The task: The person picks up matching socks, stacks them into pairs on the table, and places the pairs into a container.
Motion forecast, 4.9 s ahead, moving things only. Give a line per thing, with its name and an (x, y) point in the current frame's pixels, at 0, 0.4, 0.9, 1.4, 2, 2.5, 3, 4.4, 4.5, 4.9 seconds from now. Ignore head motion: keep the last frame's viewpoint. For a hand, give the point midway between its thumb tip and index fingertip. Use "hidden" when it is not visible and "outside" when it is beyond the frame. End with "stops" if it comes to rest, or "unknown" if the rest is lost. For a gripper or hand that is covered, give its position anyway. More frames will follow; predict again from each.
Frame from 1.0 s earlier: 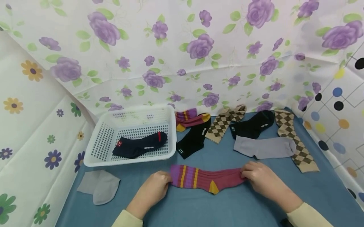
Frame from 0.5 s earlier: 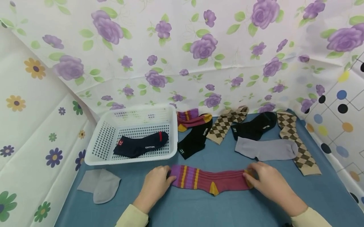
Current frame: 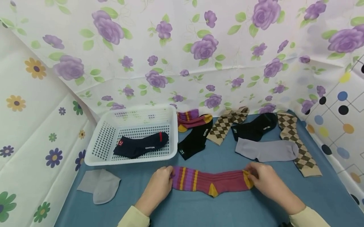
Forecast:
left hand: (171, 174) (166, 177) (178, 173) (178, 175) (178, 178) (174, 178) (171, 173) stops
right hand: (242, 172) (238, 172) (228, 177) (230, 175) (231, 175) (229, 178) (201, 133) (190, 127) (190, 127) (189, 115)

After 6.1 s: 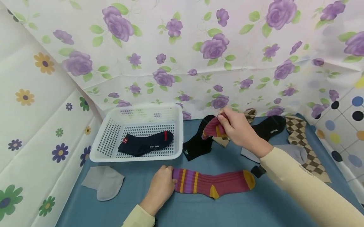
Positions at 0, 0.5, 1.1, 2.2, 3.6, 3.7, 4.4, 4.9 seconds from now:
maroon sock with purple and yellow stripes: (214, 129) (218, 153) (212, 162) (213, 157) (214, 169) (215, 173) (213, 181) (212, 182)
left hand: (173, 173) (192, 163) (203, 167) (178, 158) (168, 158) (169, 162) (169, 171) (170, 173)
right hand: (216, 119) (213, 144) (217, 158) (243, 150) (250, 162) (250, 165) (244, 174) (245, 173)

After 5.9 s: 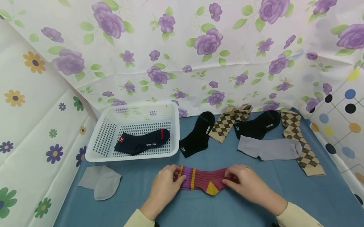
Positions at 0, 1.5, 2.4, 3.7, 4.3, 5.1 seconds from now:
maroon sock with purple and yellow stripes: (209, 180) (209, 180) (209, 180) (211, 179) (213, 177) (191, 158)
left hand: (181, 172) (193, 179) (163, 170) (171, 172) (172, 165) (147, 151)
right hand: (221, 177) (221, 179) (236, 164) (240, 169) (241, 164) (228, 150)

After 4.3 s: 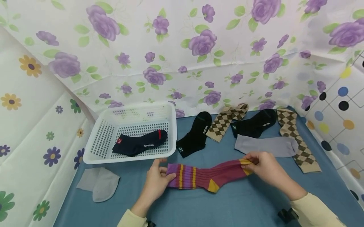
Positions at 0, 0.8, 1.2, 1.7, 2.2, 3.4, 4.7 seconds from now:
maroon sock with purple and yellow stripes: (210, 177) (188, 158) (160, 146) (136, 140) (130, 140) (136, 142) (137, 143)
left hand: (170, 165) (144, 151) (114, 139) (91, 134) (89, 135) (102, 138) (125, 137)
right hand: (238, 163) (224, 150) (199, 137) (172, 130) (162, 129) (162, 127) (182, 128)

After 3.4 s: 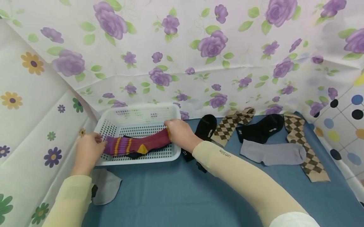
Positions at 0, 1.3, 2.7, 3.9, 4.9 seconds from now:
light gray sock: (272, 154) (272, 154) (272, 154) (249, 174) (212, 183)
left hand: (104, 139) (129, 140) (187, 177) (192, 172) (199, 166)
right hand: (166, 130) (189, 132) (246, 158) (227, 172) (212, 174)

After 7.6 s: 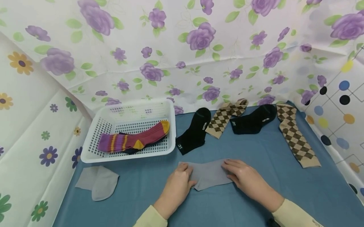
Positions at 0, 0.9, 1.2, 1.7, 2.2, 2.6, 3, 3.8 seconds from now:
light gray sock: (99, 181) (99, 181) (99, 181) (99, 181) (99, 181) (93, 177) (93, 180) (128, 216)
left hand: (192, 173) (190, 177) (184, 177) (134, 175) (110, 170) (113, 169) (110, 175) (142, 175)
right hand: (221, 169) (225, 170) (226, 169) (226, 168) (227, 163) stops

